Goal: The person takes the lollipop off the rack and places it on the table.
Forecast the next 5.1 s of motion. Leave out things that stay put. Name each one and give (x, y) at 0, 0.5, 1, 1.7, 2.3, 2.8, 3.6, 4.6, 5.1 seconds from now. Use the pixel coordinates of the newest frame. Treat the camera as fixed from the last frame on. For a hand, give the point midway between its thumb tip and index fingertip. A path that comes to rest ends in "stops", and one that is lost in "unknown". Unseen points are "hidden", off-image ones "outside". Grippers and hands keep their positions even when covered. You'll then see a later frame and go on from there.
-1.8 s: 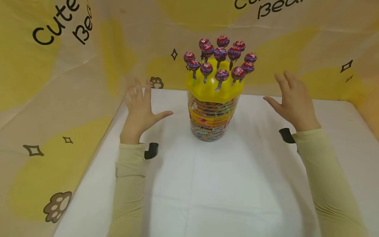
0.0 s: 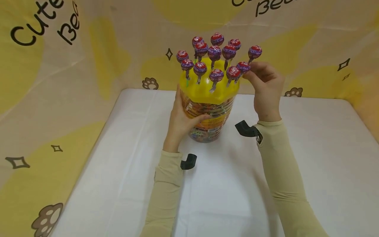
purple and red wrapped lollipop: (254, 54) (262, 81) (241, 109) (236, 118) stops
purple and red wrapped lollipop: (242, 68) (242, 68) (242, 68) (242, 68) (242, 68) (242, 68) (242, 68) (244, 67) (255, 64)
right hand: (244, 67) (252, 92) (240, 117) (239, 124) (240, 121) (242, 108) (243, 86) (235, 78) (243, 75)

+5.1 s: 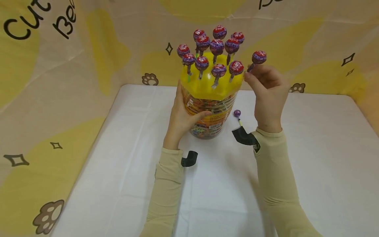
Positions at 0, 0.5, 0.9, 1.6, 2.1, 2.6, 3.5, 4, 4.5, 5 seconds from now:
purple and red wrapped lollipop: (258, 59) (265, 70) (267, 78) (256, 92) (248, 106) (247, 111) (244, 113) stops
right hand: (246, 71) (254, 80) (256, 86) (250, 101) (247, 114) (246, 117) (246, 119) (247, 110) (253, 92) (242, 86)

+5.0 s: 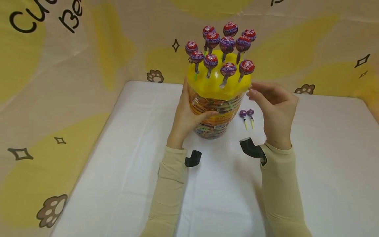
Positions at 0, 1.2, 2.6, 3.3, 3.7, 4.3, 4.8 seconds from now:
purple and red wrapped lollipop: (246, 69) (248, 66) (266, 86) (270, 92) (265, 100) (260, 111) (259, 112)
right hand: (252, 86) (239, 77) (260, 97) (264, 101) (261, 107) (258, 118) (257, 118)

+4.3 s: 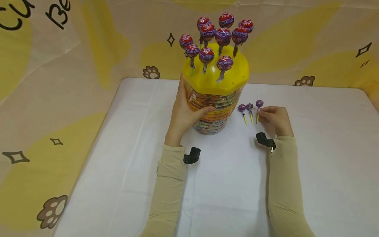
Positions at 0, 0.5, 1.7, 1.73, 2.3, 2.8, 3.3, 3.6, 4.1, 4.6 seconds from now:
purple and red wrapped lollipop: (247, 26) (247, 26) (247, 26) (247, 26) (247, 26) (247, 26) (247, 26) (245, 27) (255, 23) (266, 36)
right hand: (258, 112) (257, 113) (260, 107) (260, 105) (258, 79) (251, 57) (240, 45) (238, 42) (244, 37) (254, 48)

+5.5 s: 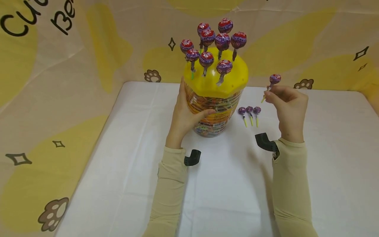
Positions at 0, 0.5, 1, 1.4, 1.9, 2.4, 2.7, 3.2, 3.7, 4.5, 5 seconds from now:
purple and red wrapped lollipop: (274, 81) (275, 88) (273, 99) (270, 106) (267, 111) stops
right hand: (265, 90) (267, 97) (267, 107) (265, 114) (266, 118) (265, 118) (266, 118) (269, 109) (269, 95) (251, 63) (236, 54)

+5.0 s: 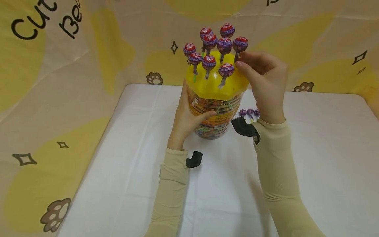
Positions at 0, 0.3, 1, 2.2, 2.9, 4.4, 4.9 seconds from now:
purple and red wrapped lollipop: (240, 46) (240, 46) (250, 41) (286, 80) (290, 98) (276, 116) (276, 116)
right hand: (237, 57) (234, 57) (241, 52) (277, 89) (283, 103) (276, 120) (282, 107)

